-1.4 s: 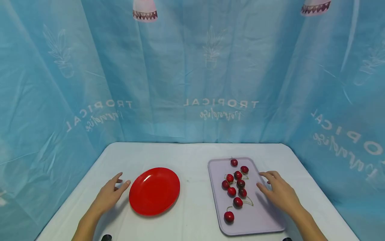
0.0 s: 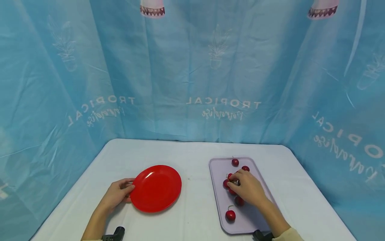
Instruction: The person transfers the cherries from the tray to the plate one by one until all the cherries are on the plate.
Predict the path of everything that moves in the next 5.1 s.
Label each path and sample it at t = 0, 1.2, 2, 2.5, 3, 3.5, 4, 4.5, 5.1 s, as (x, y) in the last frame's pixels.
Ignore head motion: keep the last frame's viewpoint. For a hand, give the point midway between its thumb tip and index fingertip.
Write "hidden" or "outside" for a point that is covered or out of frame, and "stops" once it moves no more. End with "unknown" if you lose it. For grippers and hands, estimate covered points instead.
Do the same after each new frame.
pair of red cherries: (231, 183) (227, 180) (221, 179) (217, 179) (210, 178) (201, 178) (194, 177) (183, 178) (169, 180)
right hand: (229, 183) (226, 178) (222, 175) (218, 175) (211, 174) (202, 173) (194, 172) (183, 172) (170, 175)

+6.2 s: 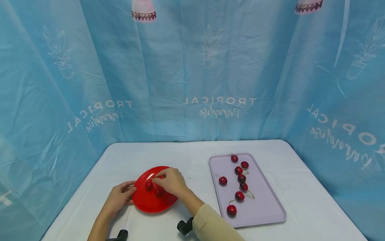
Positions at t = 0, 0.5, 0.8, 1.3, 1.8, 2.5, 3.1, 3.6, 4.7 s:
single red cherry: (223, 181) (223, 181) (223, 181) (223, 181) (223, 181) (223, 181) (223, 181) (223, 181) (210, 172)
right hand: (155, 180) (168, 177) (177, 176) (185, 175) (192, 172) (203, 170) (215, 172) (219, 177) (211, 167)

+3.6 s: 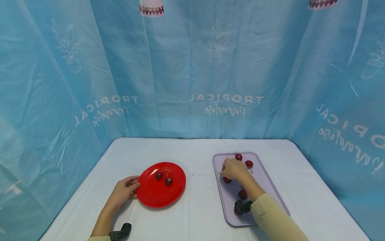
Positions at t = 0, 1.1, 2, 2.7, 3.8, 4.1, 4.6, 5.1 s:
single red cherry: (227, 179) (214, 170) (193, 169) (181, 172) (158, 184) (157, 189) stops
right hand: (223, 175) (215, 165) (194, 164) (183, 166) (159, 178) (160, 182) (164, 181) (174, 179)

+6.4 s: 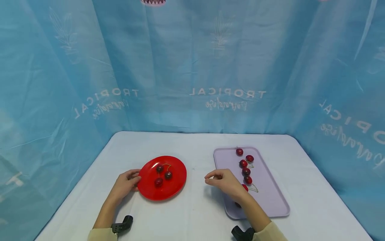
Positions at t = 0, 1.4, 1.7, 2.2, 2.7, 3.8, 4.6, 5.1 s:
single red cherry: (238, 204) (238, 204) (238, 204) (237, 201) (234, 199) (206, 180) (195, 180) (186, 179)
right hand: (206, 180) (244, 195) (243, 197) (243, 197) (241, 195) (214, 179) (202, 178) (193, 177)

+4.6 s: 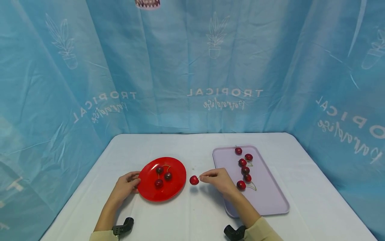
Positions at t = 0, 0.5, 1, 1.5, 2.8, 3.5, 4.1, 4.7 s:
single red cherry: (194, 180) (185, 180) (174, 181) (169, 185) stops
right hand: (201, 178) (192, 177) (180, 177) (175, 182) (184, 177) (200, 175) (216, 175) (236, 180)

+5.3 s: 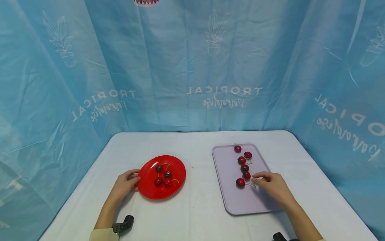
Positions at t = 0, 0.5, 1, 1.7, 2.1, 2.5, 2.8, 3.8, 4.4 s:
pair of red cherries: (244, 179) (244, 179) (243, 179) (243, 179) (239, 178) (234, 174) (231, 174) (212, 172) (204, 170)
right hand: (253, 178) (253, 183) (252, 186) (252, 182) (248, 180) (243, 176) (239, 175) (221, 173) (212, 171)

